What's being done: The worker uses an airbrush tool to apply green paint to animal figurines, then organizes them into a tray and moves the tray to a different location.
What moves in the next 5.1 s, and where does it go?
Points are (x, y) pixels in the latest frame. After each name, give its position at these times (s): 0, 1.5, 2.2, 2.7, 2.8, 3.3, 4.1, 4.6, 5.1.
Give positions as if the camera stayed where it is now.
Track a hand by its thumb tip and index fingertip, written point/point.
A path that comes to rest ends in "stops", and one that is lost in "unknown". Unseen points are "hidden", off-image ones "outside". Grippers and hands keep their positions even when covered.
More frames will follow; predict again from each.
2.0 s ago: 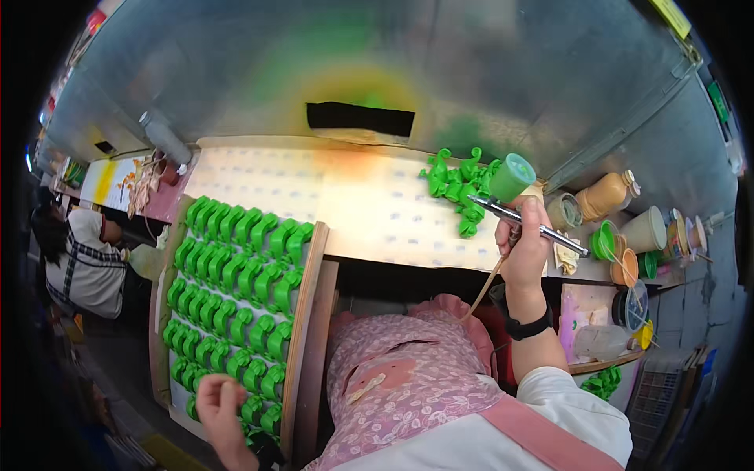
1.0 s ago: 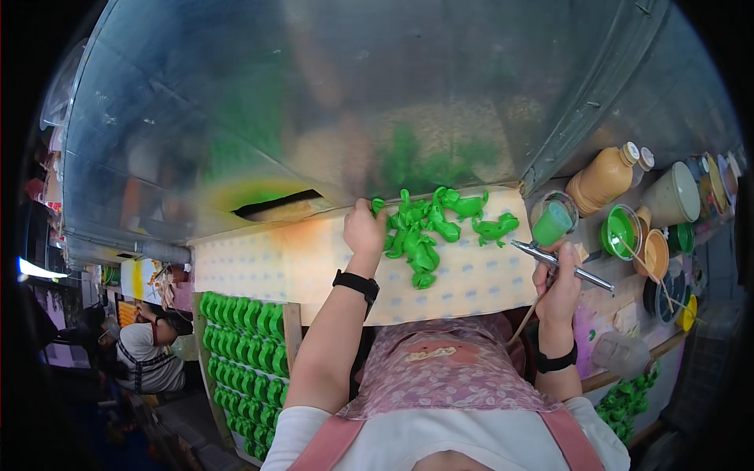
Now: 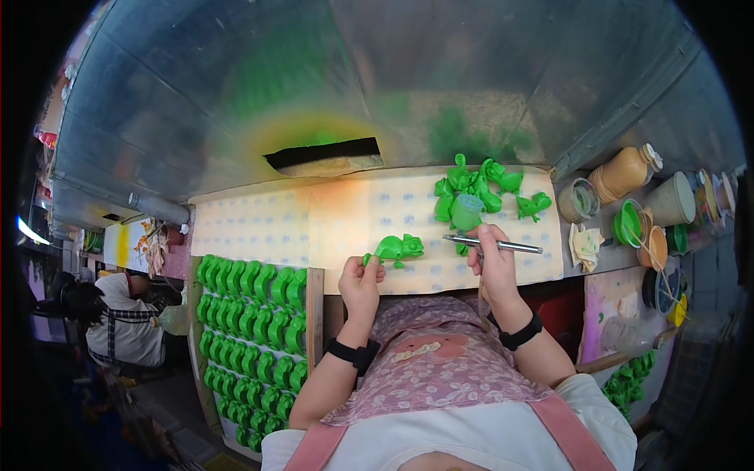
silver airbrush with green paint cup: (485, 241) (475, 180) (441, 170) (442, 164) (444, 159) (457, 166) (458, 149) (476, 152) (497, 155)
green dinosaur figurine: (394, 248) (325, 205) (335, 173) (360, 172) (366, 173) (383, 179) (393, 174) (402, 177) (414, 175)
left hand: (374, 257)/(373, 263) (315, 243)/(318, 235) (333, 218)/(329, 213) (351, 209)/(351, 206) (352, 209)/(353, 208) (361, 208)/(363, 206) (361, 216)/(369, 211) (365, 221)/(370, 215) (365, 221)/(371, 218)
right hand: (485, 225)/(471, 237) (443, 160)/(439, 170) (407, 155)/(418, 168) (418, 148)/(432, 163) (419, 144)/(430, 159) (432, 147)/(442, 162) (434, 132)/(447, 151) (449, 129)/(453, 145) (474, 130)/(478, 147)

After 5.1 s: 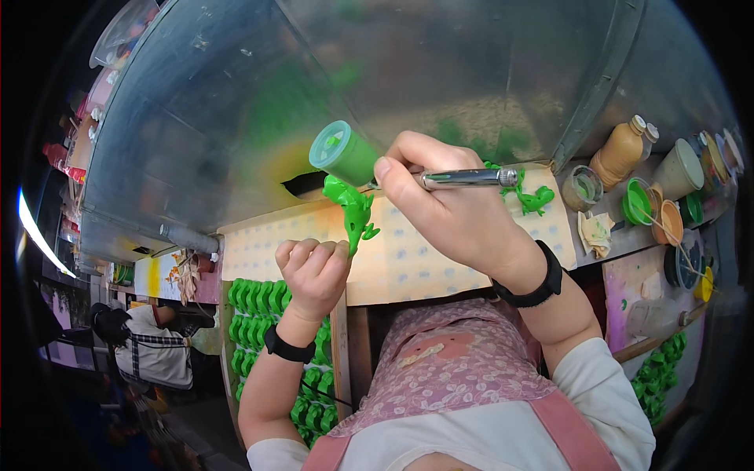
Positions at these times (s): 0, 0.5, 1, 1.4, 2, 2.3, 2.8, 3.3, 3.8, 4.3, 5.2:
silver airbrush with green paint cup: (418, 180) (415, 181) (397, 172) (401, 197) (385, 175) (391, 196) (422, 204) (441, 199) (456, 209) (480, 213) (512, 195)
green dinosaur figurine: (355, 210) (354, 208) (362, 209) (355, 217) (362, 211) (360, 220) (351, 219) (344, 211) (349, 198) (357, 201) (387, 189)
left hand: (343, 250)/(345, 248) (341, 251)/(344, 248) (347, 251)/(350, 247) (342, 246)/(343, 244) (349, 248)/(351, 245) (346, 245)/(348, 243) (342, 241)/(338, 238) (330, 236)/(327, 236) (328, 232)/(343, 231) (352, 239)/(354, 248) (387, 225)/(394, 228)
right hand: (387, 164)/(403, 176) (384, 164)/(398, 176) (367, 159)/(385, 171) (377, 190)/(397, 195) (367, 169)/(389, 177) (373, 191)/(395, 196) (391, 190)/(404, 199) (411, 182)/(418, 196) (429, 186)/(424, 197) (461, 192)/(451, 205) (488, 178)/(484, 190)

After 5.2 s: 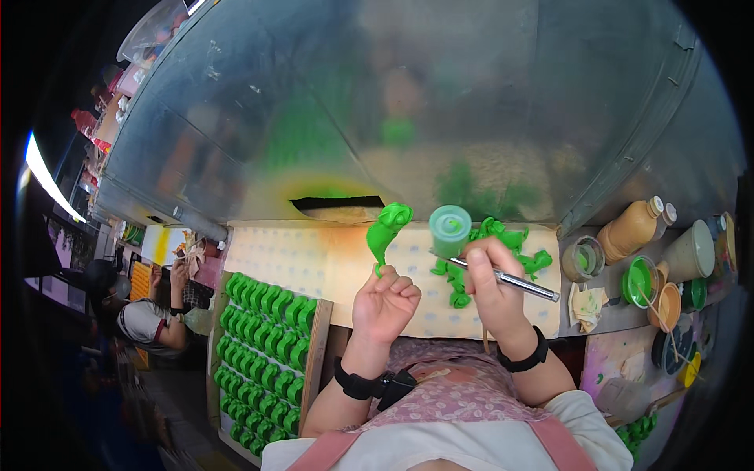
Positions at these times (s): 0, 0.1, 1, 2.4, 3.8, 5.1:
silver airbrush with green paint cup: (491, 273) (476, 276) (446, 285) (377, 392) (392, 391) (401, 387)
green dinosaur figurine: (384, 230) (384, 233) (197, 425) (219, 394) stops
left hand: (376, 265)/(379, 272) (377, 267)/(380, 274) (207, 436)/(217, 440) (222, 403)/(229, 406) (237, 409)/(239, 412) (208, 417)/(205, 410)
right hand: (470, 253)/(466, 261) (452, 259)/(452, 265) (442, 268)/(433, 277) (366, 379)/(372, 381) (382, 378)/(384, 376) (389, 376)/(392, 384)

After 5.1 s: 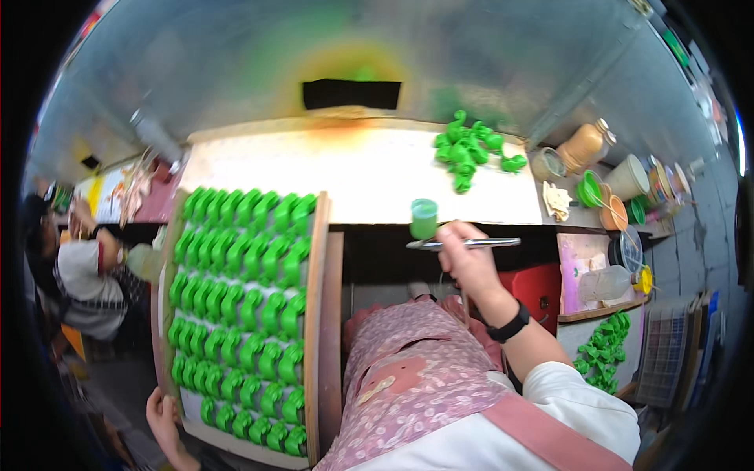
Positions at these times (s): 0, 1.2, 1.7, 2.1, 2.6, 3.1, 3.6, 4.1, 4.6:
silver airbrush with green paint cup: (454, 244) (577, 199) (497, 133) (443, 87) (441, 77) (458, 68) (467, 60) (470, 67) (491, 68)
green dinosaur figurine: hidden (512, 171) (467, 156) (356, 130) (362, 111) (375, 103) (380, 106) (384, 113) (387, 117)
left hand: (166, 398)/(159, 388) (499, 158)/(496, 164) (446, 171)/(444, 179) (345, 158)/(356, 167) (352, 136)/(361, 147) (362, 129)/(370, 141) (362, 130)/(369, 141) (364, 134)/(372, 143) (366, 136)/(376, 148)
right hand: (442, 231)/(440, 246) (580, 191)/(569, 191) (484, 133)/(479, 130) (425, 72)/(422, 90) (426, 59)/(427, 72) (447, 52)/(450, 69) (457, 45)/(458, 59) (459, 52)/(462, 67) (479, 51)/(479, 66)

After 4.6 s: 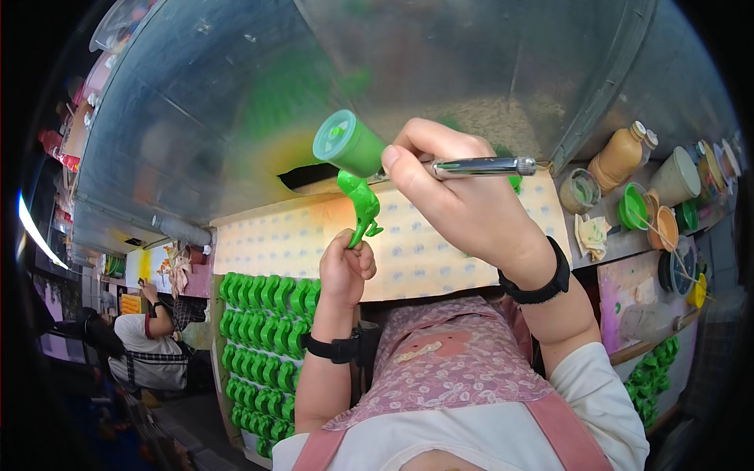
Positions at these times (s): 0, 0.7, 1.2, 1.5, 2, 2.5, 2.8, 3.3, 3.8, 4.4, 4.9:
silver airbrush with green paint cup: (426, 170) (443, 168) (438, 186) (446, 194) (470, 220) (468, 226) (463, 233) (451, 234) (453, 233) (462, 227) (450, 233)
green dinosaur figurine: (363, 204) (363, 201) (365, 214) (363, 219) (354, 202) (358, 206) (362, 205) (361, 202) (357, 201) (358, 204) (349, 199)
left hand: (344, 232)/(356, 244) (347, 231)/(355, 246) (342, 232)/(352, 247) (340, 234)/(350, 248) (347, 236)/(356, 253) (353, 239)/(359, 253) (357, 240)/(366, 250) (369, 236)/(383, 242) (367, 235)/(380, 241) (358, 239)/(367, 249) (360, 237)/(373, 242)
right hand: (398, 154)/(412, 167) (412, 153)/(422, 166) (413, 178)/(425, 188) (416, 181)/(426, 191) (433, 199)/(432, 209) (435, 203)/(437, 209) (431, 213)/(433, 217) (418, 215)/(418, 218) (420, 210)/(417, 218) (431, 202)/(430, 214) (417, 206)/(415, 217)

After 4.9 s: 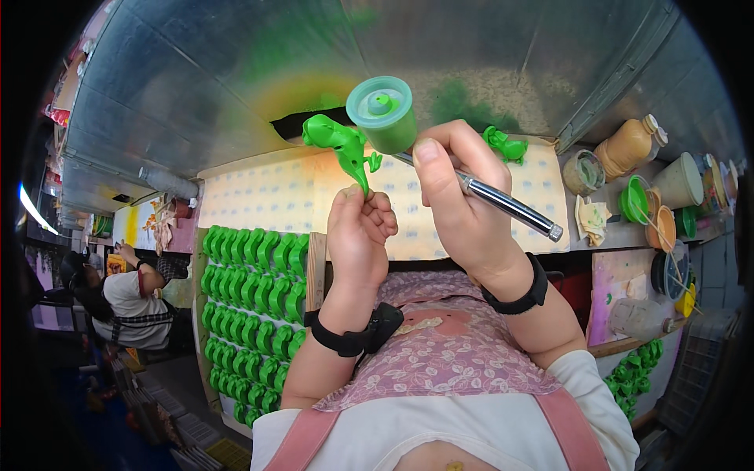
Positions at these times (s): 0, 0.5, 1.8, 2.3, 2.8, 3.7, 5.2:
silver airbrush with green paint cup: (457, 180) (436, 151) (471, 165) (475, 184) (503, 156) (535, 183) (403, 245)
green dinosaur figurine: (344, 145) (340, 146) (343, 148) (343, 146) (347, 166) (395, 183) (216, 453)
left hand: (353, 186)/(366, 193) (348, 186)/(360, 193) (339, 190)/(355, 199) (343, 186)/(355, 195) (312, 189)/(309, 185) (355, 188)/(351, 167) (227, 469)/outside
right hand: (424, 144)/(418, 160) (396, 127)/(410, 139) (439, 139)/(436, 150) (445, 158)/(444, 168) (489, 126)/(479, 150) (511, 165)/(508, 181) (389, 232)/(395, 245)

